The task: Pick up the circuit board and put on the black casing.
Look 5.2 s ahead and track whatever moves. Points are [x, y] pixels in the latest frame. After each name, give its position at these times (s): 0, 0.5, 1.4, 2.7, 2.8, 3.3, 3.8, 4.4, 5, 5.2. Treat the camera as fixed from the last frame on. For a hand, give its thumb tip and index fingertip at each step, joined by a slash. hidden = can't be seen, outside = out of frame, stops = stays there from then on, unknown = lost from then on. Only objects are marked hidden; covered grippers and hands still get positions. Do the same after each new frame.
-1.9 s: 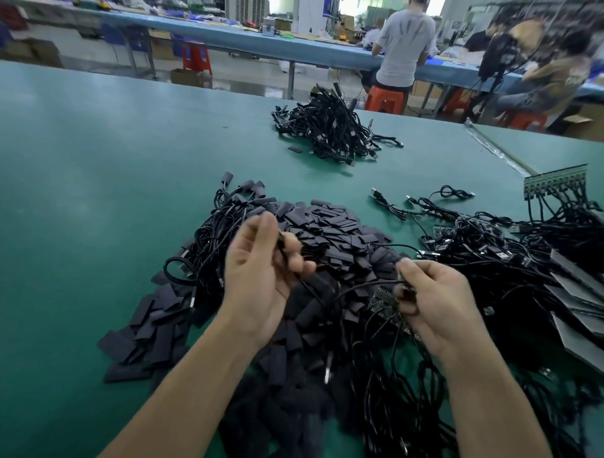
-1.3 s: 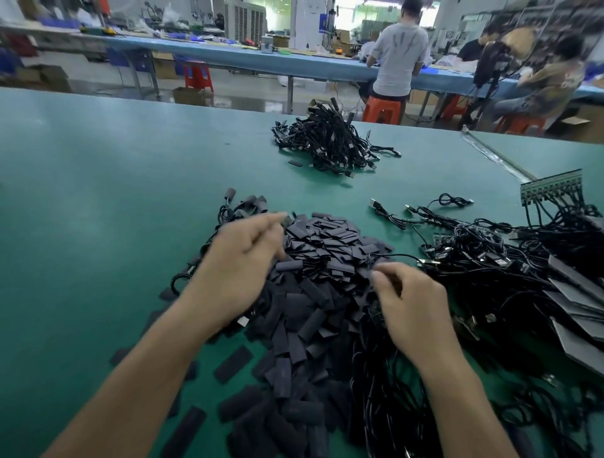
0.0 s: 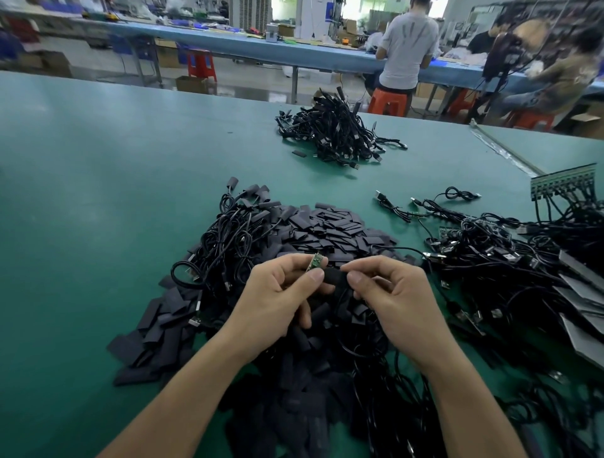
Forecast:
small green circuit board with black cable: [316, 262] [322, 266] [321, 281] [322, 286] [325, 287] [320, 287] [321, 293] [320, 299] [316, 280] [317, 283]
black sleeve casing: [335, 277] [349, 281] [354, 284] [347, 291] [350, 291] [346, 292] [346, 296] [340, 301] [326, 275] [325, 278]
left hand: [317, 271]/[325, 264] [319, 274]/[308, 277] [307, 265]/[319, 279] [317, 274]/[318, 286] [322, 279]/[318, 282] [313, 290]/[317, 297] [311, 294]/[315, 301] [315, 300]/[317, 306] [306, 286]/[308, 293] [306, 290]/[309, 296]
right hand: [347, 276]/[340, 273] [330, 288]/[336, 263] [340, 293]/[339, 269] [326, 299]/[324, 278] [328, 293]/[327, 277] [327, 299]/[327, 275] [323, 305]/[323, 282] [319, 306]/[317, 291] [332, 282]/[335, 261] [327, 285]/[332, 261]

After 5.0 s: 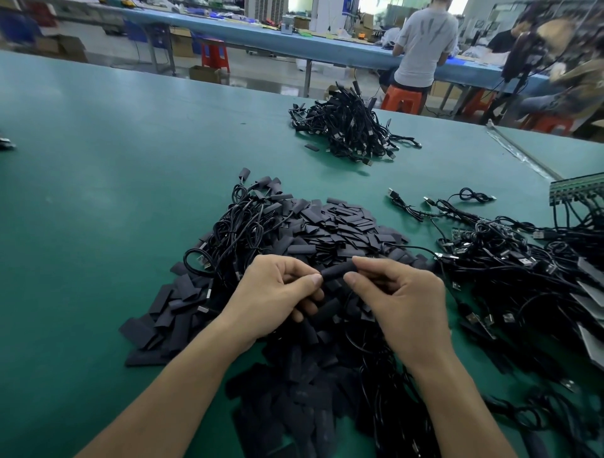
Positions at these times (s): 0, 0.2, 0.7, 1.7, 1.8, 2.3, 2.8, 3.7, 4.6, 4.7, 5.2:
small green circuit board with black cable: [328, 274] [329, 278] [265, 185] hidden hidden hidden hidden hidden hidden hidden hidden
black sleeve casing: [339, 270] [338, 273] [271, 178] hidden hidden hidden hidden hidden hidden hidden hidden
strip of green circuit boards with cables: [446, 330] [446, 330] [393, 306] [402, 299] [400, 300] [386, 310] [425, 318] hidden hidden hidden [465, 345]
small green circuit board with black cable: hidden hidden hidden [383, 271] [384, 271] [373, 276] [327, 224] [47, 67] [331, 259] [335, 263] [338, 266]
black sleeve casing: hidden hidden hidden hidden hidden hidden hidden [400, 296] [390, 260] [369, 268] [365, 280]
small green circuit board with black cable: [376, 262] [376, 262] [376, 262] [376, 262] [376, 262] [376, 262] [376, 262] [282, 262] [297, 250] stops
left hand: [317, 280]/[320, 287] [317, 284]/[320, 290] [260, 188]/[262, 202] [389, 280]/[379, 277] [389, 279]/[381, 282] [379, 285]/[370, 289] [329, 223]/[338, 237] [144, 150]/[160, 157] [324, 265]/[328, 269] [325, 269]/[333, 274] [341, 273]/[340, 289]
right hand: [345, 278]/[349, 257] [340, 280]/[346, 255] [396, 295]/[400, 295] [390, 278]/[382, 275] [388, 277]/[377, 280] [375, 283]/[363, 292] [416, 293]/[417, 301] [378, 297]/[393, 282] [395, 258]/[397, 250] [373, 268]/[375, 258] [340, 292]/[345, 268]

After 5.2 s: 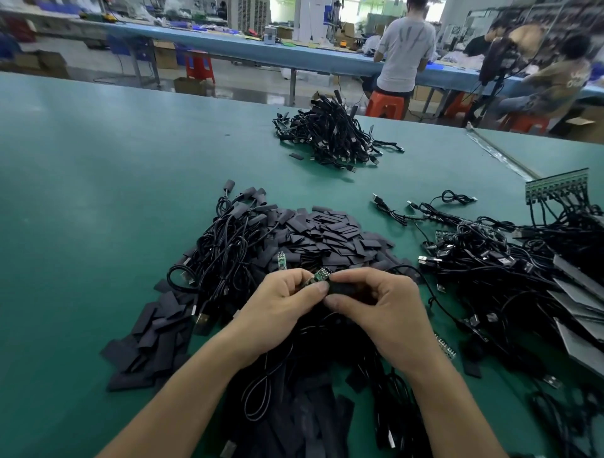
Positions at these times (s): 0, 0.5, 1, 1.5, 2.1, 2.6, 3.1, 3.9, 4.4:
small green circuit board with black cable: [321, 276] [318, 285] [318, 292] [315, 295] [322, 287] [323, 291] [324, 295] [324, 286] [322, 281]
black sleeve casing: [346, 288] [353, 287] [348, 293] [342, 299] [348, 289] [348, 293] [347, 296] [338, 283] [331, 276]
left hand: [323, 282]/[323, 299] [304, 281]/[312, 289] [305, 285]/[315, 294] [306, 285]/[316, 292] [313, 282]/[310, 293] [315, 288]/[316, 298] [316, 290]/[318, 303] [313, 286]/[315, 295] [311, 282]/[314, 290]
right hand: [323, 302]/[327, 278] [339, 294]/[341, 276] [331, 308]/[330, 283] [327, 307]/[325, 290] [332, 297]/[336, 277] [332, 298]/[332, 283] [332, 299]/[331, 285] [331, 291]/[340, 260] [336, 281]/[342, 264]

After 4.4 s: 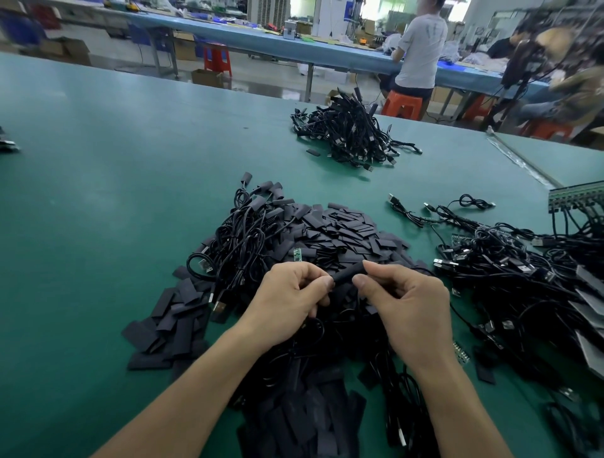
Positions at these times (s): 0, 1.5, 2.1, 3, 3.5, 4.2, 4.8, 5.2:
small green circuit board with black cable: [297, 255] [303, 249] [317, 230] [307, 240] [306, 238] [307, 246] [292, 234] [330, 257]
black sleeve casing: hidden hidden hidden hidden hidden hidden [368, 294] [344, 280]
left hand: [328, 278]/[331, 286] [303, 244]/[292, 250] [312, 223]/[322, 230] [299, 249]/[302, 242] [298, 248]/[300, 242] [301, 253]/[310, 242] [290, 246]/[296, 243] [335, 273]/[337, 266]
right hand: [354, 278]/[361, 261] [354, 286]/[355, 296] [342, 284]/[346, 246] [346, 283]/[360, 247] [362, 280]/[362, 278] [377, 276]/[378, 252] [352, 291]/[353, 276] [349, 281]/[339, 275]

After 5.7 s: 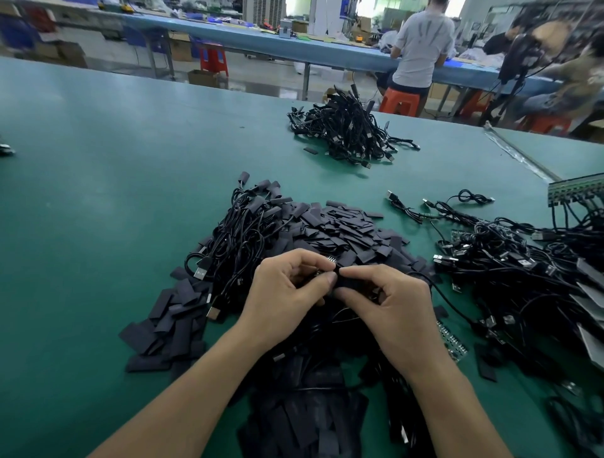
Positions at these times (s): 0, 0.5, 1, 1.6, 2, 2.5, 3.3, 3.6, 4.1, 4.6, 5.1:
small green circuit board with black cable: [331, 261] [334, 264] [312, 247] [309, 243] [333, 262] [335, 267] [335, 267] [335, 266] [305, 239] [310, 243] [324, 258]
black sleeve casing: hidden hidden hidden [330, 289] [349, 275] [354, 283] [355, 283] [355, 284] hidden hidden hidden
black sleeve casing: hidden hidden hidden hidden hidden hidden hidden hidden hidden [349, 271] [344, 287]
left hand: [332, 276]/[336, 269] [334, 279]/[338, 272] [304, 256]/[315, 247] [302, 261]/[317, 259] [333, 273]/[334, 281] [335, 278]/[338, 288] [332, 277]/[335, 285] [332, 276]/[336, 284] [296, 264]/[316, 252] [310, 264]/[322, 257] [332, 277]/[335, 273]
right hand: [334, 292]/[333, 270] [333, 293]/[336, 270] [357, 280]/[362, 255] [336, 291]/[344, 284] [341, 284]/[344, 264] [333, 293]/[336, 266] [334, 293]/[338, 268] [333, 290]/[339, 266] [330, 302]/[337, 275] [350, 278]/[345, 270] [330, 299]/[332, 275]

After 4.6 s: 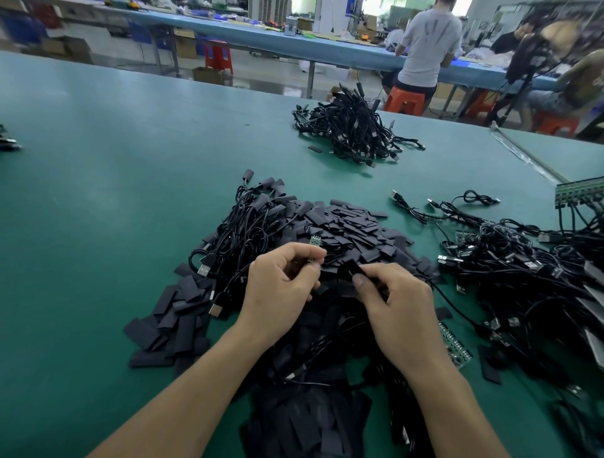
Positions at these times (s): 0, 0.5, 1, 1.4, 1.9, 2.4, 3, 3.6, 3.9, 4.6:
small green circuit board with black cable: [315, 242] [329, 257] [327, 256] [316, 252] [308, 237] [310, 239] [321, 244] [328, 256] stops
black sleeve casing: [354, 270] [348, 287] [354, 286] [357, 265] hidden hidden hidden hidden hidden hidden
black sleeve casing: hidden hidden hidden hidden [362, 296] [359, 274] [349, 277] [348, 285] [359, 284] [363, 287]
left hand: [315, 263]/[327, 256] [337, 276]/[340, 273] [337, 274]/[338, 270] [326, 261]/[327, 256] [305, 259]/[319, 252] [308, 261]/[320, 255] [329, 269]/[333, 257] [337, 277]/[338, 267] [341, 281]/[342, 262] [344, 281]/[341, 267]
right hand: [354, 277]/[350, 269] [334, 298]/[337, 274] [335, 288]/[335, 266] [349, 275]/[358, 253] [338, 299]/[346, 277] [362, 276]/[356, 272] [355, 275]/[354, 277] [333, 297]/[335, 268] [341, 288]/[338, 263] [339, 287]/[339, 269]

